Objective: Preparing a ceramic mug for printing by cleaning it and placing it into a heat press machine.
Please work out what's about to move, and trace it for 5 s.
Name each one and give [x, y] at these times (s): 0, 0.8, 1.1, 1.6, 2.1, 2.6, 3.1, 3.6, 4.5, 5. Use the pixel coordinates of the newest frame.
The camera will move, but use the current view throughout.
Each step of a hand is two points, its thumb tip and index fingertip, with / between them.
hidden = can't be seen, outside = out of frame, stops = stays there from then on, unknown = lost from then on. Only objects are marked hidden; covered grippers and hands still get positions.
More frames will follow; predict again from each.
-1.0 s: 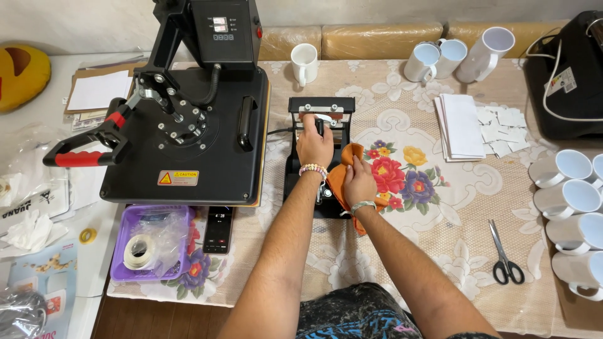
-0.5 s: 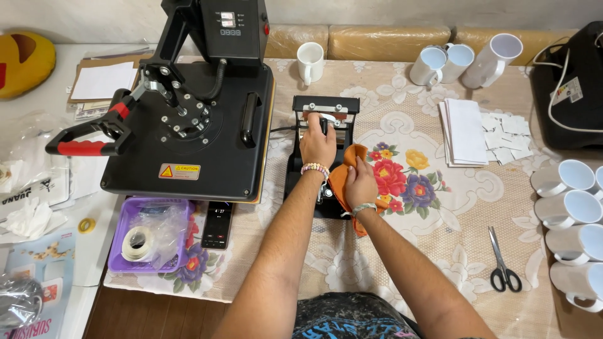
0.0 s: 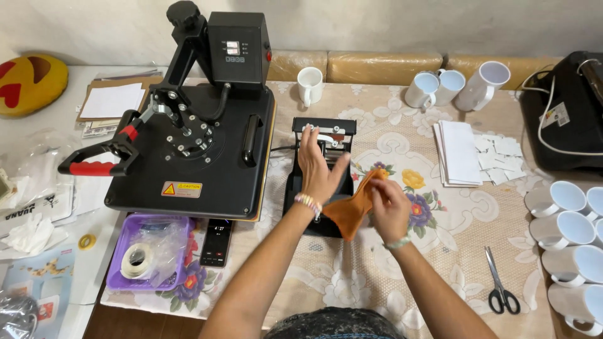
orange cloth: [352, 208] [357, 233] [351, 228] [360, 236] [351, 232] [352, 260] [356, 221] [362, 221] [340, 236] [361, 268]
left hand: [346, 153]/[320, 129] [316, 232]/[319, 233] [312, 225]/[315, 234] [350, 255]/[355, 264] [354, 260]/[356, 252] [338, 239]/[346, 241] [270, 210]/[279, 212] [247, 203]/[253, 206] [357, 254]/[360, 241] [351, 258]/[348, 248]
right hand: [372, 185]/[371, 177] [402, 227]/[397, 223] [390, 232]/[388, 221] [341, 271]/[352, 220] [347, 270]/[347, 224] [366, 242]/[355, 223] [441, 209]/[442, 202] [474, 198]/[472, 195] [351, 272]/[354, 225] [374, 258]/[357, 242]

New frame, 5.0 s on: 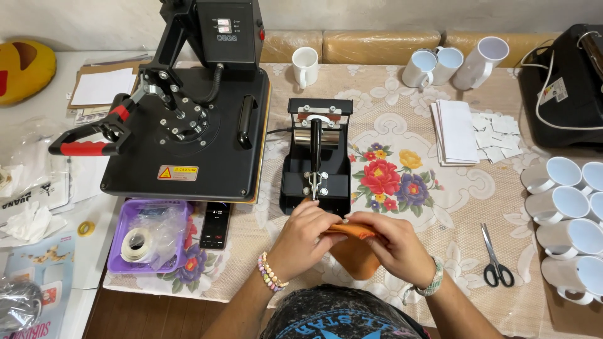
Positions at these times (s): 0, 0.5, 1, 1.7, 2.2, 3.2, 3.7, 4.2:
orange cloth: [354, 245] [331, 223] [337, 237] [363, 200] [351, 202] [355, 212] [418, 218] [470, 212]
white ceramic mug: [304, 67] [304, 67] [304, 67] [304, 67] [307, 63] [326, 23] [364, 179] [371, 208]
left hand: [344, 236]/[341, 226] [330, 232]/[335, 228] [339, 241]/[329, 243] [308, 72]/[307, 75] [309, 77]/[299, 81] [307, 25]/[305, 29] [339, 208]/[324, 216] [356, 231]/[325, 245]
right hand: [367, 235]/[350, 219] [350, 236]/[350, 230] [340, 253]/[342, 230] [366, 206]/[374, 208] [344, 208]/[346, 205] [357, 202]/[356, 191] [434, 195]/[418, 187] [461, 240]/[454, 201]

